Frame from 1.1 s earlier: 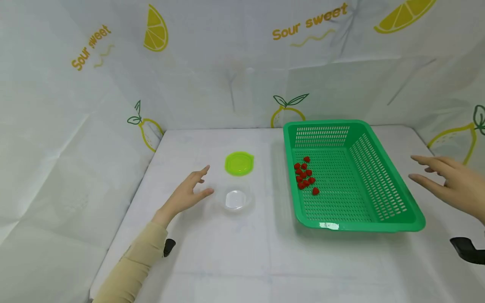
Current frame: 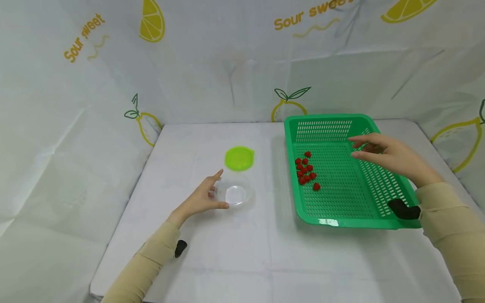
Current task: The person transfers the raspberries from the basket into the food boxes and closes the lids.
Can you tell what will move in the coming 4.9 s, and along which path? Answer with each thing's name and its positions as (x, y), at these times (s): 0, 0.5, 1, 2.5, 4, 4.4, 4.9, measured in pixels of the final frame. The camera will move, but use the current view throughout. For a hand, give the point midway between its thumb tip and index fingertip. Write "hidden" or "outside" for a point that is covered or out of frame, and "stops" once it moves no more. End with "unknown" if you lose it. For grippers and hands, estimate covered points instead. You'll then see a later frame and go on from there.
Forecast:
red raspberry: (308, 155) (308, 155) (308, 155) (308, 155) (311, 148) (313, 143) (310, 139)
right hand: (358, 148) (343, 136) (331, 137) (314, 154) (317, 150) (320, 145) (317, 141)

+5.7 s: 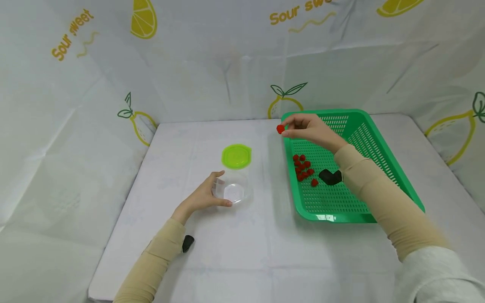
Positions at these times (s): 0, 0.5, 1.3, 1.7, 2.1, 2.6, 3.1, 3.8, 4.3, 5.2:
red raspberry: (280, 129) (257, 138) (230, 160) (227, 169) (230, 177) (231, 179) (231, 197) stops
right hand: (290, 131) (264, 139) (238, 161) (234, 170) (236, 177) (238, 181) (239, 180) (238, 174) (246, 160) (305, 130)

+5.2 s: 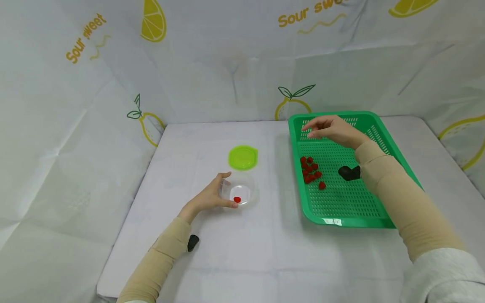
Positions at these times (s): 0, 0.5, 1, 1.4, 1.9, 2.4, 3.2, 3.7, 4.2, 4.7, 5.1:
red raspberry: (310, 160) (310, 160) (310, 160) (310, 160) (310, 160) (310, 160) (308, 155) (307, 147) (298, 143) (283, 141) (272, 143)
right hand: (313, 133) (319, 141) (318, 151) (316, 156) (316, 160) (316, 161) (315, 155) (314, 148) (307, 144) (291, 140) (281, 142)

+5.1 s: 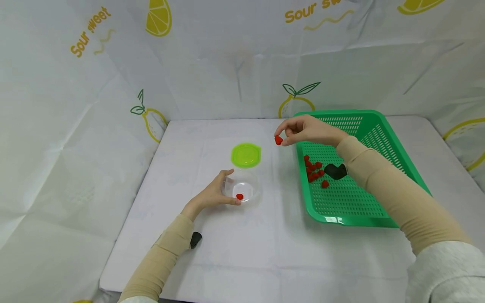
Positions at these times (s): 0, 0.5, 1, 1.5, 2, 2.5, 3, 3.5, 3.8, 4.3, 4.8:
red raspberry: (278, 141) (265, 144) (252, 149) (242, 157) (241, 167) (242, 176) (239, 183) (241, 185) (241, 184) (251, 192) (251, 192)
right hand: (286, 140) (272, 143) (258, 149) (249, 157) (247, 167) (247, 176) (244, 183) stops

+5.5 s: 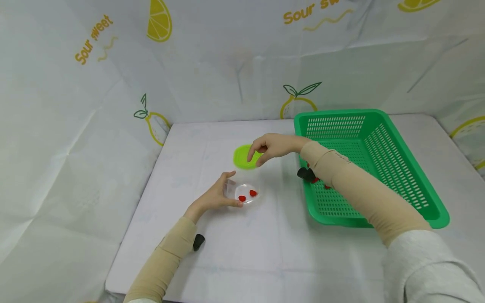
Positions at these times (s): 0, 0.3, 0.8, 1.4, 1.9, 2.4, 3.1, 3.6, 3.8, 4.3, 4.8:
red raspberry: (321, 166) (321, 166) (321, 166) (321, 166) (321, 166) (321, 166) (321, 166) (323, 163) (324, 161) (320, 155) (310, 148)
right hand: (258, 164) (271, 149) (301, 137) (322, 147) (327, 160) (328, 166) (328, 166) (330, 164) (330, 161) (327, 155) (317, 149)

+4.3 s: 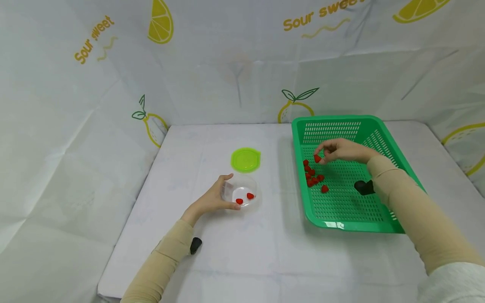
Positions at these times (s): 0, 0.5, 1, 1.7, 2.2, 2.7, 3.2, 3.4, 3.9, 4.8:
red raspberry: (318, 158) (308, 152) (293, 150) (259, 155) (244, 163) (241, 178) (239, 187) (239, 189) (238, 190) (234, 195)
right hand: (323, 159) (314, 153) (300, 150) (265, 154) (249, 163) (245, 178) (244, 188) stops

